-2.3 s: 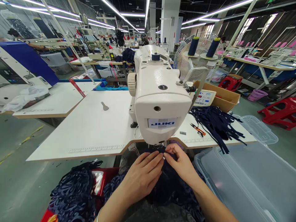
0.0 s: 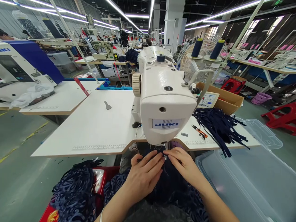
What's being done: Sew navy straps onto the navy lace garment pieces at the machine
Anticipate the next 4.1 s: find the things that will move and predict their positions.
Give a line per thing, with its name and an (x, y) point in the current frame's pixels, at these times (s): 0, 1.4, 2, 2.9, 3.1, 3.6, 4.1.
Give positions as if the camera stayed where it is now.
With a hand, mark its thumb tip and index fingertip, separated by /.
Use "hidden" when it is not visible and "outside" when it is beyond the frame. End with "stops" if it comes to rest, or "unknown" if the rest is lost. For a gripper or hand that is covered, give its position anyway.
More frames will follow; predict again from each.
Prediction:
navy lace garment: (169, 185) (170, 183) (170, 181) (171, 181) (171, 182) (164, 183) (160, 191)
left hand: (159, 168)/(166, 161) (162, 163)/(164, 152) (162, 164)/(163, 152) (162, 163)/(164, 153) (161, 163)/(164, 154) (147, 167)/(148, 169) (156, 171)/(156, 175)
right hand: (171, 156)/(163, 152) (166, 144)/(168, 145) (165, 145)/(167, 144) (167, 143)/(169, 145) (168, 144)/(170, 146) (170, 154)/(171, 156) (166, 169)/(166, 169)

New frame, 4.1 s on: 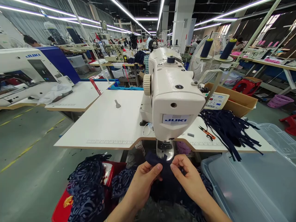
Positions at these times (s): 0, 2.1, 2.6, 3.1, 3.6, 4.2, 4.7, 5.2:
navy lace garment: (166, 184) (163, 176) (163, 179) (167, 178) (172, 187) (173, 190) stops
navy strap: hidden (219, 159) (231, 160) (195, 157) (177, 168) (175, 173) (176, 175) (177, 176)
left hand: (162, 165)/(163, 169) (105, 140)/(104, 136) (110, 140)/(111, 138) (153, 156)/(150, 154) (173, 168)/(173, 169) (170, 171)/(173, 174) (169, 172)/(172, 172) (170, 175)/(171, 180)
right hand: (172, 165)/(172, 165) (252, 167)/(250, 162) (246, 153)/(239, 154) (204, 154)/(200, 159) (181, 167)/(178, 171) (177, 171)/(174, 174) stops

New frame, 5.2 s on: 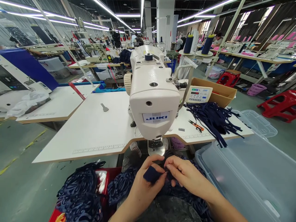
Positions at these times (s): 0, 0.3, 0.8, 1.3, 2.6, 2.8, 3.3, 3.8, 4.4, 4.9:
navy lace garment: (166, 187) (166, 187) (166, 184) (164, 182) (166, 186) (166, 186) (166, 184) (166, 183) (160, 188) (157, 185)
navy strap: (168, 173) (170, 167) (166, 167) (164, 165) (168, 165) (169, 166) (165, 160) (170, 158) (162, 169) (161, 168)
left hand: (161, 173)/(163, 177) (163, 171)/(162, 172) (162, 169)/(159, 170) (160, 165)/(154, 165) (159, 177)/(165, 169) (159, 176)/(166, 169) (163, 168)/(163, 170) (160, 168)/(160, 177) (162, 171)/(166, 175) (155, 166)/(156, 176)
right hand: (168, 165)/(165, 171) (169, 171)/(166, 169) (168, 160)/(165, 164) (169, 165)/(164, 167) (171, 171)/(166, 175) (171, 173)/(167, 177) (168, 160)/(166, 169) (172, 163)/(169, 164) (168, 179)/(162, 176) (163, 201)/(160, 188)

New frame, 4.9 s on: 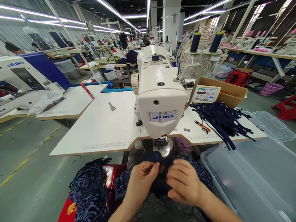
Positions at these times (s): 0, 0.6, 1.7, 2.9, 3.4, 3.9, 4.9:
navy lace garment: (161, 183) (169, 188) (173, 187) (174, 186) (176, 188) (175, 187) (166, 185)
navy strap: (166, 166) (167, 173) (170, 171) (170, 167) (170, 164) (171, 164) (167, 165)
left hand: (160, 164)/(161, 174) (167, 169)/(166, 180) (169, 166)/(166, 177) (167, 164)/(169, 164) (168, 164)/(172, 165) (167, 163)/(168, 167) (167, 164)/(166, 174)
right hand: (168, 198)/(164, 186) (167, 175)/(165, 166) (168, 162)/(171, 167) (172, 158)/(173, 162) (170, 159)/(172, 164) (172, 159)/(169, 164) (165, 170)/(165, 166)

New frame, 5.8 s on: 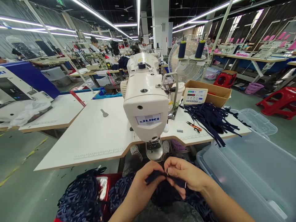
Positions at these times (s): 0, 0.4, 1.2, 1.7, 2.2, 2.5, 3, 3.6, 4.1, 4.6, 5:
navy lace garment: (163, 192) (162, 192) (160, 186) (160, 191) (159, 188) (160, 188) (164, 185) (164, 185) (164, 184) (165, 181) (163, 185)
navy strap: (178, 181) (175, 180) (162, 162) (177, 168) (177, 171) (175, 169) (164, 156) (162, 155) (163, 159) (162, 161) (163, 158)
left hand: (165, 175)/(164, 176) (162, 178)/(161, 182) (158, 166)/(156, 165) (156, 182)/(161, 183) (154, 180)/(159, 174) (158, 179)/(164, 176) (163, 172)/(163, 175) (164, 169)/(166, 166) (161, 168)/(164, 166) (158, 166)/(159, 167) (161, 168)/(160, 171)
right hand: (168, 170)/(166, 171) (163, 169)/(165, 168) (166, 172)/(158, 166) (165, 174)/(168, 178) (167, 176)/(167, 183) (166, 174)/(167, 183) (163, 160)/(162, 162) (161, 157)/(164, 163) (164, 162)/(165, 168) (184, 150)/(184, 162) (164, 161)/(165, 168)

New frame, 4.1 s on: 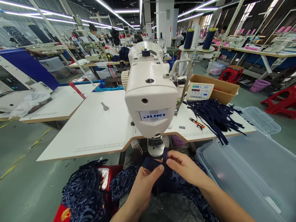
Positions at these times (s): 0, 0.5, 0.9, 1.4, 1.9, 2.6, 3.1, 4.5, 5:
navy lace garment: (166, 182) (167, 178) (165, 182) (165, 179) (165, 181) (164, 181) (176, 176) (165, 180) (165, 179)
orange thread snips: (197, 123) (197, 123) (197, 123) (197, 123) (197, 123) (197, 123) (197, 123) (178, 163) (182, 161)
left hand: (163, 165)/(166, 163) (159, 163)/(161, 163) (163, 165)/(162, 167) (160, 162)/(158, 167) (161, 163)/(161, 164) (162, 163)/(162, 160) (156, 160)/(156, 158) (161, 163)/(163, 159) (162, 162)/(164, 162)
right hand: (167, 159)/(167, 165) (188, 148)/(187, 160) (166, 158)/(167, 165) (174, 154)/(171, 160) (168, 163)/(168, 167) (168, 163)/(168, 166) (192, 132)/(190, 133) (169, 165)/(171, 162) (170, 170)/(172, 158)

